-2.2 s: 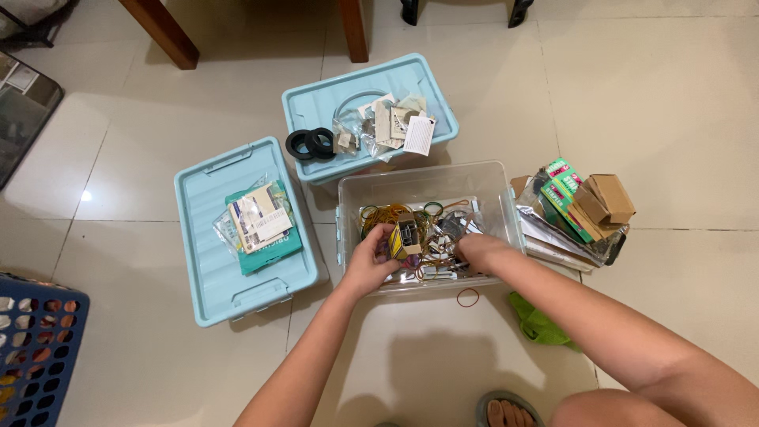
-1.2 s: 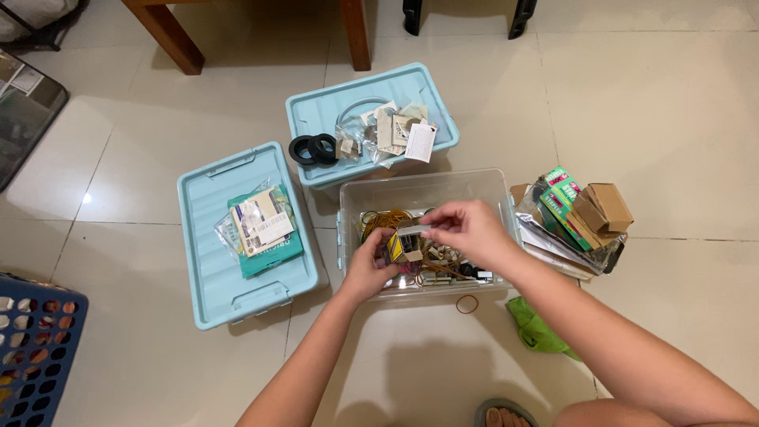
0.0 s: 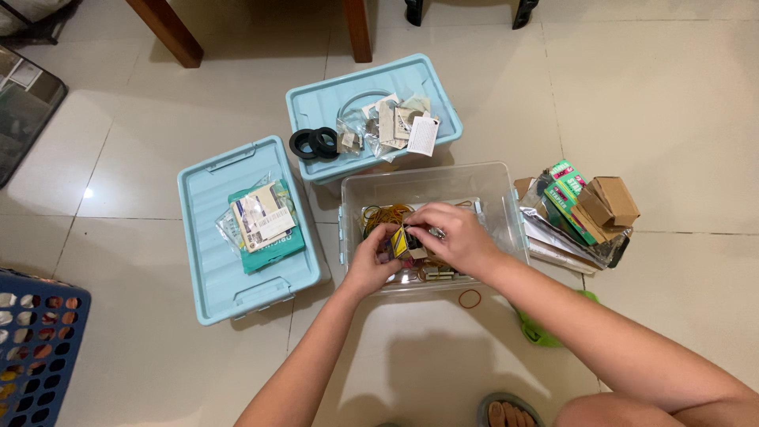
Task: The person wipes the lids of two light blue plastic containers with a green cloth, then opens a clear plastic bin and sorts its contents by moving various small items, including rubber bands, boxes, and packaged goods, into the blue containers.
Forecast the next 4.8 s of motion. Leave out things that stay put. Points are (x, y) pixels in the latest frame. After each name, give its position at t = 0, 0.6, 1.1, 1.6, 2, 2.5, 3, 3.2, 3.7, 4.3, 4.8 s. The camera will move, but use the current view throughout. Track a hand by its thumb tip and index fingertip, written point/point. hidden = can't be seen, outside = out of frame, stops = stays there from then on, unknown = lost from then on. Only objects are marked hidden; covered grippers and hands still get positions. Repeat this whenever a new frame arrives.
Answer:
yellow and blue staple box: (403, 243) (403, 244) (402, 240) (402, 239) (395, 227) (396, 226) (394, 226) (393, 225) (374, 204) (351, 196) (369, 212)
crumpled plastic bag with dark item: (462, 224) (462, 224) (462, 224) (462, 224) (462, 224) (458, 224) (460, 225) (464, 222) (454, 188) (420, 101) (408, 112)
left hand: (403, 264)/(401, 232) (400, 267)/(401, 234) (401, 263)/(396, 230) (400, 261)/(396, 229) (396, 252)/(387, 222) (397, 251)/(388, 221) (397, 251)/(388, 222) (395, 251)/(387, 221) (385, 232)/(373, 200) (367, 223)/(352, 194) (380, 239)/(366, 209)
right hand: (412, 234)/(411, 223) (416, 242)/(405, 224) (474, 250)/(473, 251) (481, 271)/(475, 263) (480, 266)/(476, 263) (468, 229)/(451, 221) (468, 222)/(457, 221) (468, 221)/(464, 213) (474, 174)/(470, 173) (441, 116)/(445, 114) (458, 142)/(458, 132)

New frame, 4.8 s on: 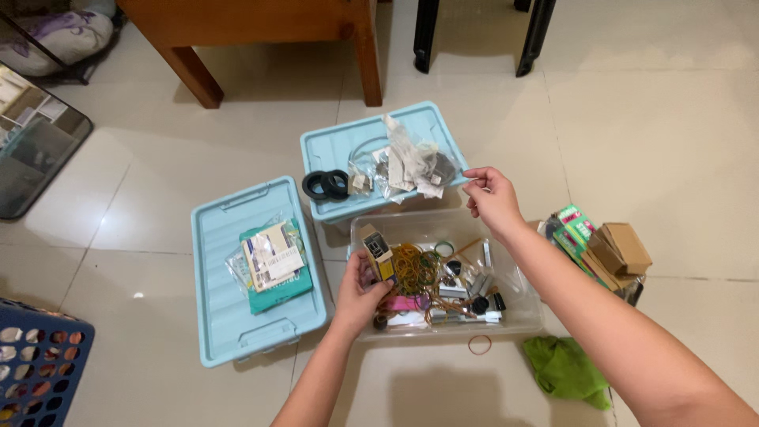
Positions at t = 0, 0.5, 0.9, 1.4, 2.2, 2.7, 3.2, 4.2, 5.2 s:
yellow and blue staple box: (378, 255) (361, 255) (349, 252) (349, 253) (357, 250) (353, 249) (356, 250) (385, 265) (402, 281)
packet of pink strips: (404, 304) (404, 304) (393, 304) (404, 297) (408, 271) (423, 269) (396, 182) (382, 169) (382, 169)
tangled bunch of rubber bands: (412, 269) (406, 273) (387, 290) stops
left hand: (389, 282)/(375, 252) (377, 276)/(353, 250) (370, 273)/(343, 251) (370, 274)/(343, 251) (375, 275)/(353, 252) (374, 272)/(349, 250) (376, 275)/(351, 251) (391, 289)/(373, 260) (395, 302)/(391, 269)
right hand: (466, 186)/(465, 176) (433, 276)/(434, 259) (419, 315)/(404, 304) (418, 296)/(417, 291) (426, 291)/(420, 275) (435, 274)/(431, 268) (424, 200)/(422, 195) (462, 298)/(458, 280) (450, 260)/(449, 251)

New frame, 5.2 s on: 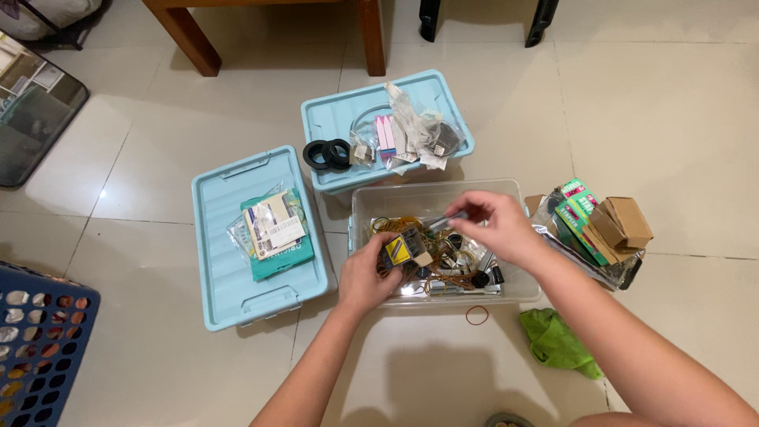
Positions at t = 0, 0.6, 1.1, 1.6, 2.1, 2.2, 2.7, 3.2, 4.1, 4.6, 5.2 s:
strip of staples: (445, 219) (430, 234) (417, 233) (421, 231) (408, 228) hidden hidden hidden hidden hidden hidden
strip of staples: hidden hidden hidden hidden hidden hidden hidden hidden hidden (461, 251) (451, 221)
right hand: (453, 228)/(453, 220) (431, 241)/(432, 229) (419, 240)/(415, 226) (416, 239)/(424, 228) (417, 237)/(415, 227) (425, 229)/(422, 217) (484, 258)/(481, 257) (464, 257)/(461, 250) (454, 283)/(451, 269) (465, 260)/(466, 250) (452, 226)/(450, 221)

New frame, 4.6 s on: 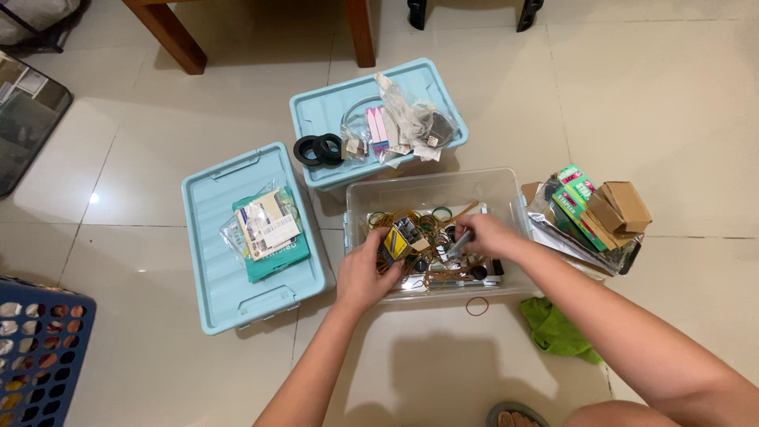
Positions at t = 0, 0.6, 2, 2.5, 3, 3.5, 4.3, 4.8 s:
strip of staples: (459, 243) (446, 214) (431, 227) (433, 231) (436, 216) (426, 233) (426, 231) hidden
right hand: (463, 252)/(463, 242) (448, 219)/(446, 214) (445, 228)/(443, 218) (438, 235)/(436, 226) (435, 223)/(442, 217) (429, 236)/(442, 230) (420, 240)/(430, 223) (406, 259)/(417, 197)

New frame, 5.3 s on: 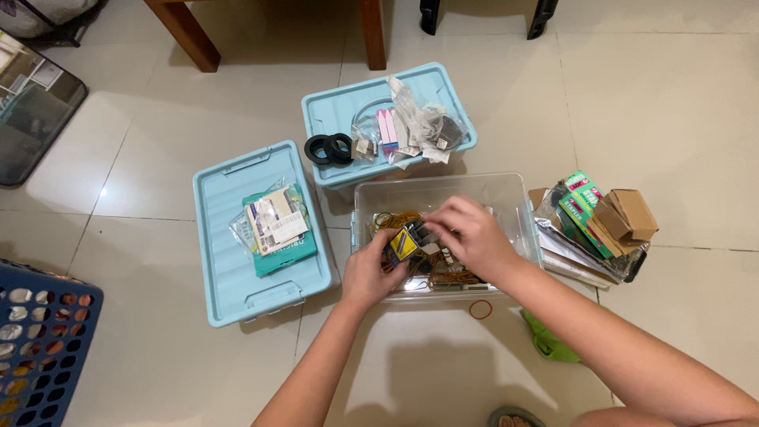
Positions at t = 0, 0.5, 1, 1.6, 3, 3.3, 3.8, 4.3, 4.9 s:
right hand: (432, 226)/(430, 218) (429, 229)/(438, 227) (426, 236)/(432, 229) (433, 226)/(431, 221) (421, 238)/(422, 232) (467, 214)/(464, 214) (486, 248)/(482, 246) (480, 228)/(479, 217) (475, 231)/(473, 221)

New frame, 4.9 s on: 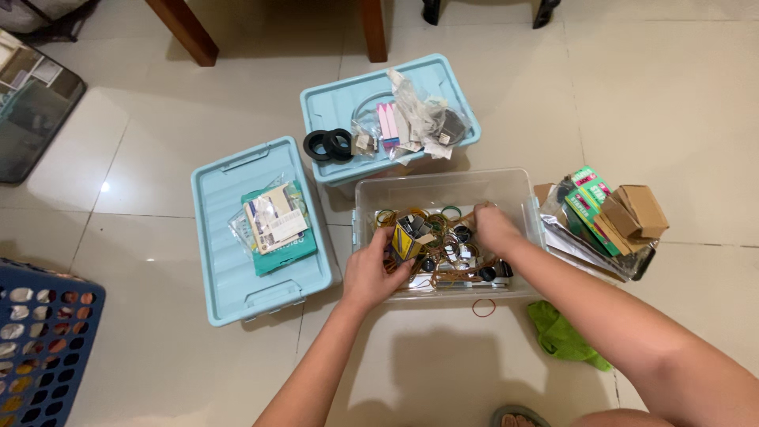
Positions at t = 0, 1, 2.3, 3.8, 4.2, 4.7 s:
yellow and blue staple box: (408, 238) (255, 261) (269, 264) stops
small bunch of staple strips: hidden (332, 257) (309, 267) stops
tangled bunch of rubber bands: (432, 228) (432, 228) (432, 228) (409, 237) (396, 245) (425, 238)
left hand: (412, 263)/(393, 233) (276, 280)/(246, 278) (398, 267)/(402, 251) (379, 264)/(374, 232) (368, 263)/(365, 230) (367, 261)/(363, 232)
right hand: (479, 229)/(477, 219) (337, 243)/(323, 242) (468, 251)/(467, 245) (432, 246)/(433, 212) (402, 277)/(384, 241) (441, 232)/(436, 213)

